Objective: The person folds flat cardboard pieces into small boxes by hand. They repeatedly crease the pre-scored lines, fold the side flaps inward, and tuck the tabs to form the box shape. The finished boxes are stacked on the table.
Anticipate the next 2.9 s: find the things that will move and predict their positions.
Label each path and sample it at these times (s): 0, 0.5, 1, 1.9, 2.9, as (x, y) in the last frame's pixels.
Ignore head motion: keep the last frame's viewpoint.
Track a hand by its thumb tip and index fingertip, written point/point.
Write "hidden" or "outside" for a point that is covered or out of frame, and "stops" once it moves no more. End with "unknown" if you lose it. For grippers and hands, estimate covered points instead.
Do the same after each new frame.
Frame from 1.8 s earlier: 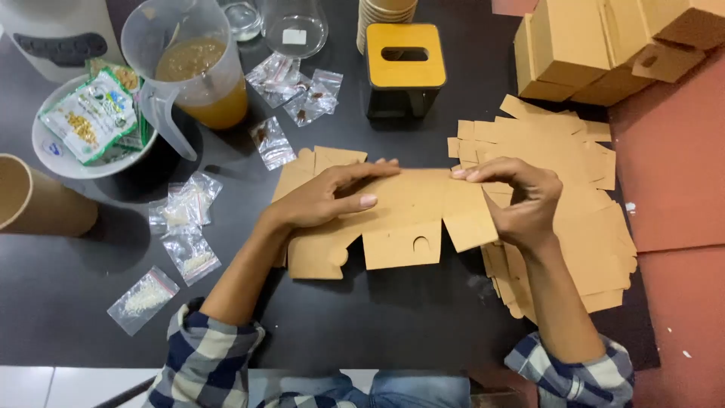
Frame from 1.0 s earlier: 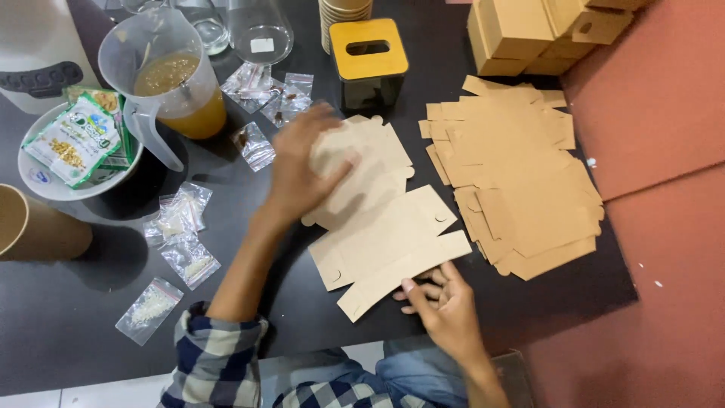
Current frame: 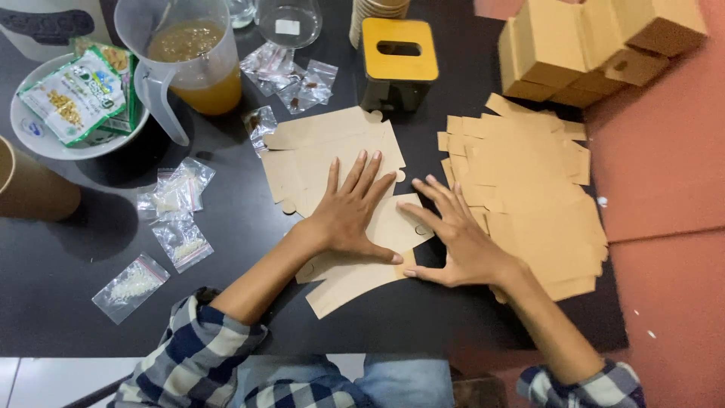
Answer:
right hand: (404, 275)/(399, 208) (403, 251)/(391, 195) (409, 276)/(391, 197) (406, 252)/(392, 195) (405, 251)/(391, 197)

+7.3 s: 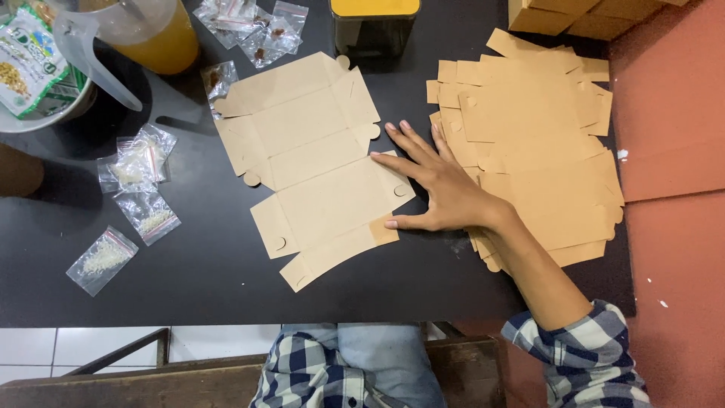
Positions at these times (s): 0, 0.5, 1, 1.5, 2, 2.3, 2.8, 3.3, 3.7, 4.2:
die-cut kraft cardboard box blank: (316, 168) (314, 166) (307, 163) (305, 168) (298, 170) stops
right hand: (383, 230)/(371, 160) (382, 224)/(371, 160) (378, 206)/(358, 166) (369, 225)/(336, 200) (359, 219)/(305, 201) (342, 219)/(292, 198) (310, 252)/(289, 200) stops

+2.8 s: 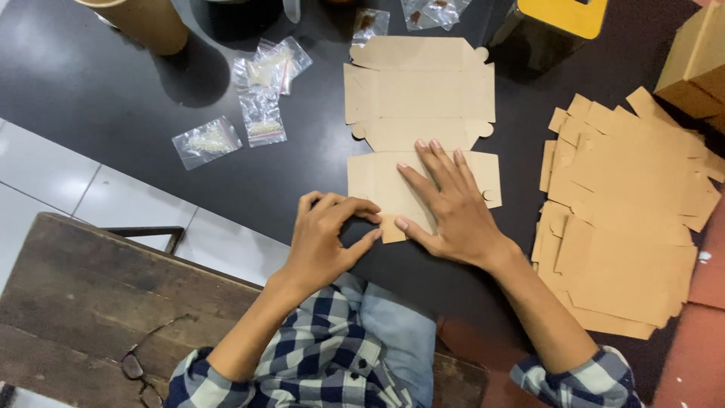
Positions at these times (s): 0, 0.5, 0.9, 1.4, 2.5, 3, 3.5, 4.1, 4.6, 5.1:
left hand: (376, 229)/(379, 210) (388, 229)/(397, 183) (386, 228)/(397, 178) (388, 242)/(397, 180) (389, 241)/(397, 181) (386, 227)/(397, 179) (390, 236)/(399, 182) (393, 235)/(399, 182) (388, 216)/(397, 182) (392, 246)/(401, 188)

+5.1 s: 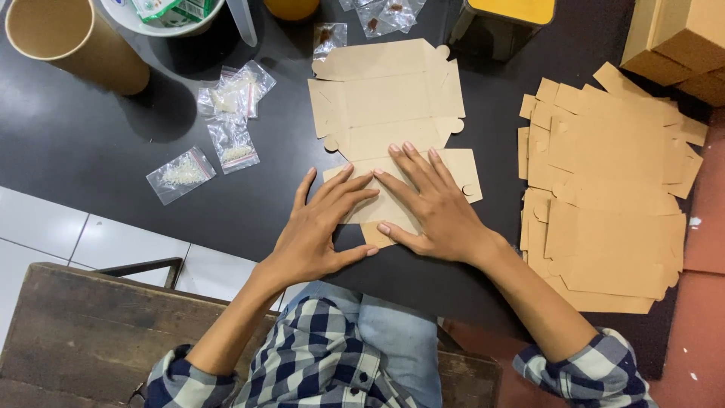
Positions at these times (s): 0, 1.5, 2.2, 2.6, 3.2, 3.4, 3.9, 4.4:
die-cut kraft cardboard box blank: (392, 146) (399, 150) (396, 140) (394, 135) (399, 129) (397, 138) (387, 153) (386, 151)
left hand: (378, 253)/(379, 194) (364, 249)/(370, 240) (361, 212)/(342, 213) (397, 223)/(379, 210) (471, 266)/(448, 194) (458, 279)/(439, 211) (432, 278)/(420, 234) (431, 277)/(418, 233)
right hand: (379, 227)/(375, 176) (475, 217)/(462, 214) (466, 193)/(481, 192) (445, 188)/(464, 185) (451, 194)/(448, 175) (444, 206)/(441, 161) (422, 236)/(412, 172) (422, 214)/(412, 172)

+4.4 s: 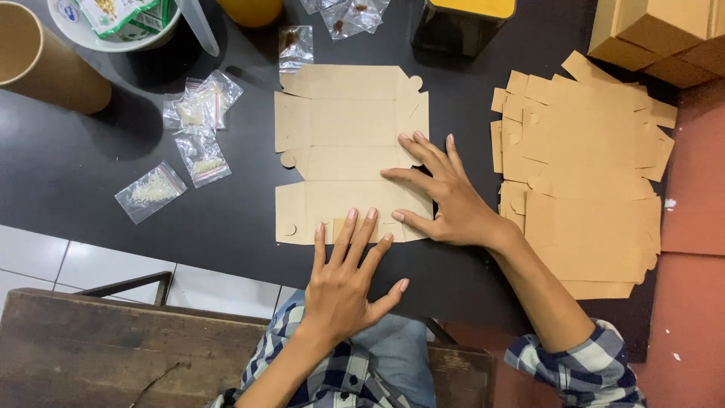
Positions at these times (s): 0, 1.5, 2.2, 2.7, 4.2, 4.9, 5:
left hand: (407, 279)/(391, 236) (407, 279)/(387, 238) (407, 280)/(387, 237) (408, 284)/(386, 237) (328, 245)/(319, 186) stops
right hand: (395, 216)/(382, 174) (395, 240)/(381, 177) (393, 218)/(383, 178) (390, 237)/(383, 179) (385, 224)/(342, 234) stops

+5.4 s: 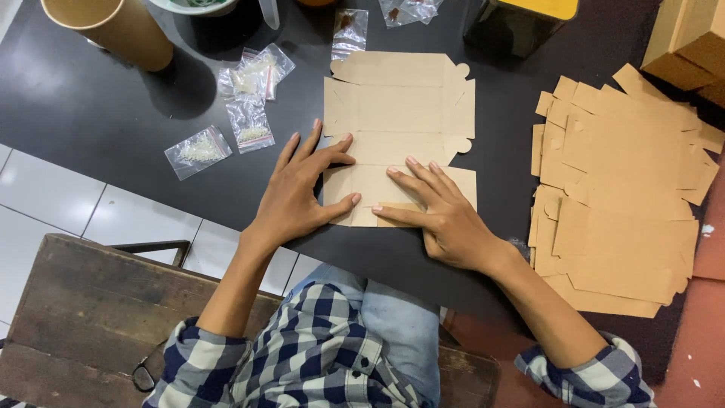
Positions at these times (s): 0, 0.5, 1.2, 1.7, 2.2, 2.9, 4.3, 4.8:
left hand: (360, 200)/(356, 163) (359, 227)/(358, 167) (360, 207)/(359, 163) (360, 228)/(361, 165) (362, 229)/(360, 164) (378, 252)/(368, 219) (339, 229)/(361, 207) (348, 221)/(352, 193)
right hand: (422, 211)/(376, 214) (421, 211)/(376, 214) (422, 212)/(376, 214) (421, 211)/(377, 214) (420, 212)/(376, 213) (440, 245)/(447, 215) (466, 233)/(466, 207) (464, 226)/(466, 211)

